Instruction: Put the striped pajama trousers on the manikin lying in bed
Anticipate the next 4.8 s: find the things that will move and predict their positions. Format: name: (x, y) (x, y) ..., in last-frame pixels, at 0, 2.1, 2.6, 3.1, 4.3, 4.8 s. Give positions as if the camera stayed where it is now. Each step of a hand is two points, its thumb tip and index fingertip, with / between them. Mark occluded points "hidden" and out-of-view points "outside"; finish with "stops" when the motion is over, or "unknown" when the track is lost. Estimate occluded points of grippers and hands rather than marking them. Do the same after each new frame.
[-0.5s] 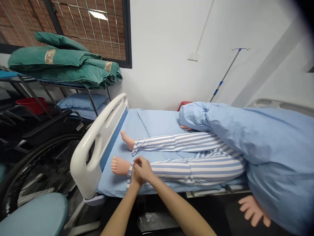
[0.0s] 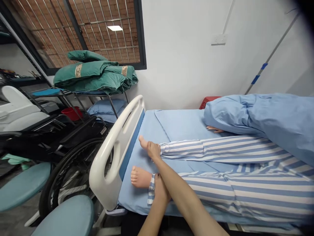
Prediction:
manikin in striped pajama trousers: (245, 190) (259, 195) (259, 191) (254, 187) (259, 193) (260, 194)
left hand: (169, 180)/(172, 181) (141, 165)/(144, 168) (133, 170)/(138, 172) (134, 169)/(139, 171) (135, 169)/(141, 174) (136, 167)/(140, 171)
right hand: (148, 144)/(148, 143) (148, 159)/(148, 158) unknown

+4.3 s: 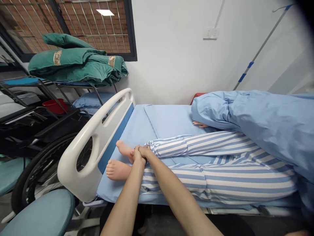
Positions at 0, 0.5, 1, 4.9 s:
manikin in striped pajama trousers: (226, 180) (225, 181) (230, 187) (228, 185)
left hand: (112, 162)/(118, 167) (112, 160)/(116, 165) (131, 179)/(128, 176) unknown
right hand: (135, 155)/(136, 154) (137, 155)/(138, 149) (121, 172)/(126, 162) (136, 180)/(136, 170)

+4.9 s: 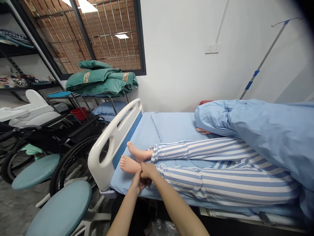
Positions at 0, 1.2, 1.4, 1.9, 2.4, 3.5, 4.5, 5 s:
manikin in striped pajama trousers: (221, 185) (220, 184) (218, 184) (214, 178) (214, 178) (207, 176) stops
right hand: (142, 175)/(142, 168) (140, 172)/(140, 163) (142, 160)/(141, 154) stops

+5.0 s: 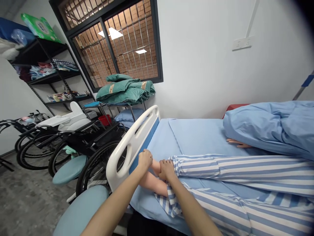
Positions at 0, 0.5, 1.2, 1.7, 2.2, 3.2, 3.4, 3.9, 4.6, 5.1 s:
manikin in striped pajama trousers: (260, 213) (263, 215) (266, 218) (267, 219) (271, 220) (285, 234) (286, 233) (289, 235) stops
left hand: (150, 155)/(148, 154) (151, 155)/(148, 157) (148, 155)/(148, 155) (152, 155)/(150, 156) (150, 157)/(148, 151) (149, 168)/(145, 169) (148, 167)/(144, 169) (143, 169)/(140, 167) (147, 167)/(144, 169) (145, 168)/(144, 168)
right hand: (159, 172)/(161, 165) (160, 172)/(161, 165) (159, 172)/(161, 165) (161, 173)/(162, 165) (159, 172)/(161, 165) (160, 198)/(161, 183) stops

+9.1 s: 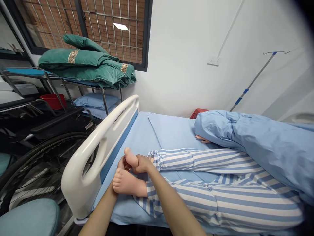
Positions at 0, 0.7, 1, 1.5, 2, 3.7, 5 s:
manikin in striped pajama trousers: (233, 200) (234, 201) (234, 202) (234, 199) (234, 199) (239, 204) (238, 205)
right hand: (134, 172)/(137, 161) (135, 173)/(137, 160) (134, 172)/(137, 161) (134, 172)/(138, 161) (135, 172)/(138, 160) (136, 200)/(139, 181) (135, 200)/(139, 180)

